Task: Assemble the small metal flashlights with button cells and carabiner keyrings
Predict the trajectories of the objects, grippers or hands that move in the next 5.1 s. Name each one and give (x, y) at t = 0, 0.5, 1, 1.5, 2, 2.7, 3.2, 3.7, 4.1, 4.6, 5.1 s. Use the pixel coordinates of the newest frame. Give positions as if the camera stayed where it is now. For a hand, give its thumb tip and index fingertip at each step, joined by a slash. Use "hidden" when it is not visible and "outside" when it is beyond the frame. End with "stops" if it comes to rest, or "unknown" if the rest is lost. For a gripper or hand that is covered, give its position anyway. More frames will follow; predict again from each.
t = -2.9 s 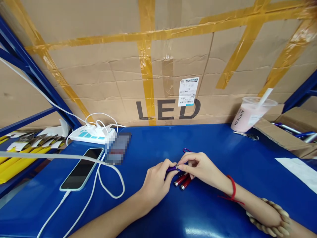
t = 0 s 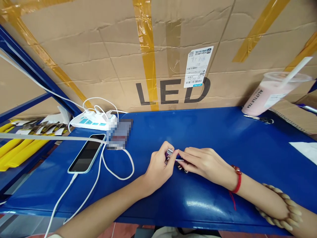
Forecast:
purple flashlight body: (168, 154) (169, 154) (179, 156) (177, 151) (176, 151) (174, 148) (175, 151) (175, 149) (173, 146) (172, 147) (178, 152)
purple carabiner: hidden (181, 156) (185, 143) (188, 142) (185, 145) (187, 143) (186, 144) (184, 144) (184, 135) (211, 120) (220, 126)
left hand: (177, 150)/(170, 158) (177, 151)/(171, 157) (176, 152)/(178, 150) (178, 151)/(184, 153) (179, 152)/(184, 152) (176, 148)/(180, 149) (180, 151)/(183, 152) (178, 149)/(182, 149) (176, 146)/(177, 149) (176, 146)/(177, 150) (185, 150)/(187, 153)
right hand: (180, 162)/(181, 160) (179, 158)/(181, 163) (188, 146)/(180, 143) (192, 147)/(183, 140) (191, 149)/(181, 142) (193, 148)/(182, 141) (192, 149)/(180, 141) (192, 148)/(180, 140) (187, 138)/(179, 134) (211, 123)/(209, 120) (225, 134)/(223, 129)

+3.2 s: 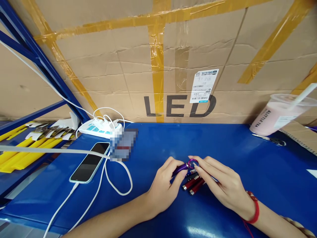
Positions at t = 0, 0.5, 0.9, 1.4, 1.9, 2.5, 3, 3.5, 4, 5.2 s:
purple flashlight body: (180, 169) (180, 166) (178, 162) (177, 164) (184, 171) (202, 216) (210, 232) (200, 217) (200, 219) (192, 172)
purple carabiner: (193, 163) (190, 163) (190, 152) (218, 138) (227, 145) stops
silver button cell: hidden hidden (236, 217) (236, 217) (236, 217) (211, 208) (217, 224) (208, 209) (208, 211) hidden
left hand: (185, 169)/(189, 171) (184, 167)/(188, 167) (181, 163)/(183, 166) (182, 164)/(183, 168) (192, 170)/(193, 173) (212, 217)/(212, 214) (221, 237)/(227, 230) (211, 216)/(212, 208) (213, 218)/(214, 209) (200, 177)/(203, 177)
right hand: (199, 169)/(187, 159) (199, 168)/(186, 158) (194, 156)/(185, 151) (218, 141)/(216, 137) (234, 153)/(230, 148) (222, 217)/(213, 215) outside/(220, 229) (221, 221)/(205, 207) (223, 221)/(200, 208) (223, 183)/(218, 179)

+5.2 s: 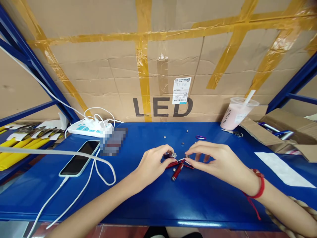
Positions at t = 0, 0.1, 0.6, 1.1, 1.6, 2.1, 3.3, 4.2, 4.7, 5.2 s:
purple flashlight body: (168, 155) (168, 155) (163, 157) (165, 162) (164, 161) (156, 147) (168, 160) (149, 138) (150, 138) (152, 148)
silver button cell: (183, 143) (183, 143) (183, 143) (183, 143) (183, 143) (183, 143) (172, 158) hidden hidden hidden
left hand: (175, 158)/(176, 158) (175, 158)/(175, 157) (171, 160)/(170, 160) (171, 165)/(171, 164) (170, 165)/(171, 162) (160, 148)/(162, 148) (170, 161)/(174, 161) (151, 139)/(150, 135) (152, 139)/(150, 134) (154, 150)/(160, 149)
right hand: (188, 158)/(186, 158) (182, 157)/(181, 155) (170, 157)/(169, 157) (169, 159)/(172, 163) (174, 160)/(169, 161) (180, 144)/(178, 142) (170, 156)/(168, 150) (189, 134)/(186, 132) (181, 137)/(179, 132) (190, 136)/(187, 130)

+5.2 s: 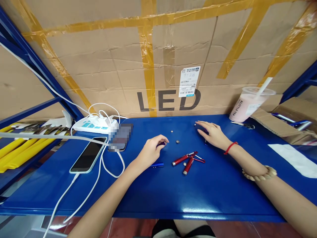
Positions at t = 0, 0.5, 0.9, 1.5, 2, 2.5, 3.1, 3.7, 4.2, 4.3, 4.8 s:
blue flashlight body: (157, 165) (157, 165) (157, 165) (157, 165) (157, 165) (157, 165) (152, 164) (161, 156) (158, 147) stops
left hand: (163, 144)/(169, 143) (168, 145)/(168, 142) (168, 145)/(167, 143) (163, 145)/(169, 145) (163, 145)/(169, 143) (163, 145)/(167, 138) (156, 165)/(158, 164) (163, 158)/(164, 156) (163, 138)/(165, 141) (163, 138)/(165, 141) (162, 140)/(164, 138)
right hand: (198, 129)/(194, 123) (194, 131)/(191, 128) (194, 133)/(189, 133) (190, 135)/(187, 136) (187, 139)/(180, 138) (187, 140)/(179, 139) (188, 139)/(182, 138) (186, 140)/(180, 139) (187, 139)/(181, 137) (187, 139)/(181, 139) (184, 144)/(178, 138)

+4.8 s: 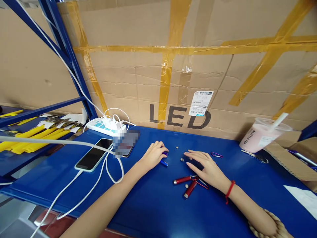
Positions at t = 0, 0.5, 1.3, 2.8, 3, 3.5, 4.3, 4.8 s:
purple flashlight body: (164, 153) (165, 152) (179, 160) (181, 161) (171, 152) (176, 159) (174, 159) (175, 161)
silver flashlight end cap: (182, 159) (185, 159) (190, 158) (191, 144) (186, 146) (184, 159) (185, 160) (183, 162)
left hand: (167, 154)/(169, 152) (167, 152)/(167, 153) (182, 162)/(183, 163) (183, 162)/(186, 163) (173, 152)/(177, 157) (178, 162)/(182, 161) (177, 161)/(180, 161) (177, 162)/(182, 164)
right hand: (188, 163)/(183, 155) (184, 176)/(176, 161) (192, 160)/(186, 156) (190, 146)/(189, 143) (183, 142)/(181, 145) (183, 154)/(181, 156) (183, 157)/(185, 160) (180, 161)/(184, 164)

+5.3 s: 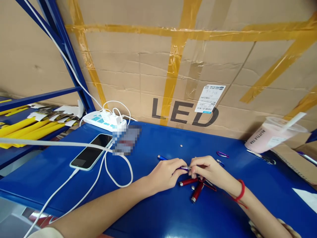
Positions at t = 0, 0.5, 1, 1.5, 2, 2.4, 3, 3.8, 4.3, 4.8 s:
purple flashlight body: (183, 168) (182, 167) (179, 162) (173, 150) (176, 157) (178, 159) (179, 163) (181, 162) (179, 164) (180, 158)
silver flashlight end cap: (189, 169) (188, 167) (186, 162) (178, 151) (183, 158) (185, 159) (186, 163) (187, 161) (185, 164) (185, 158)
left hand: (184, 168)/(188, 171) (182, 166)/(186, 169) (183, 162)/(189, 163) (174, 151)/(179, 151) (178, 157)/(182, 160) (179, 160)/(183, 161) (180, 162)/(182, 166) (184, 163)/(189, 161) (181, 165)/(188, 161) (180, 158)/(186, 160)
right hand: (187, 166)/(193, 178) (186, 163)/(193, 179) (185, 161)/(190, 174) (189, 159)/(185, 153) (188, 161)/(185, 158) (190, 160)/(185, 160) (191, 160)/(186, 165) (188, 159)/(188, 163) (184, 164)/(187, 171) (188, 159)/(186, 158)

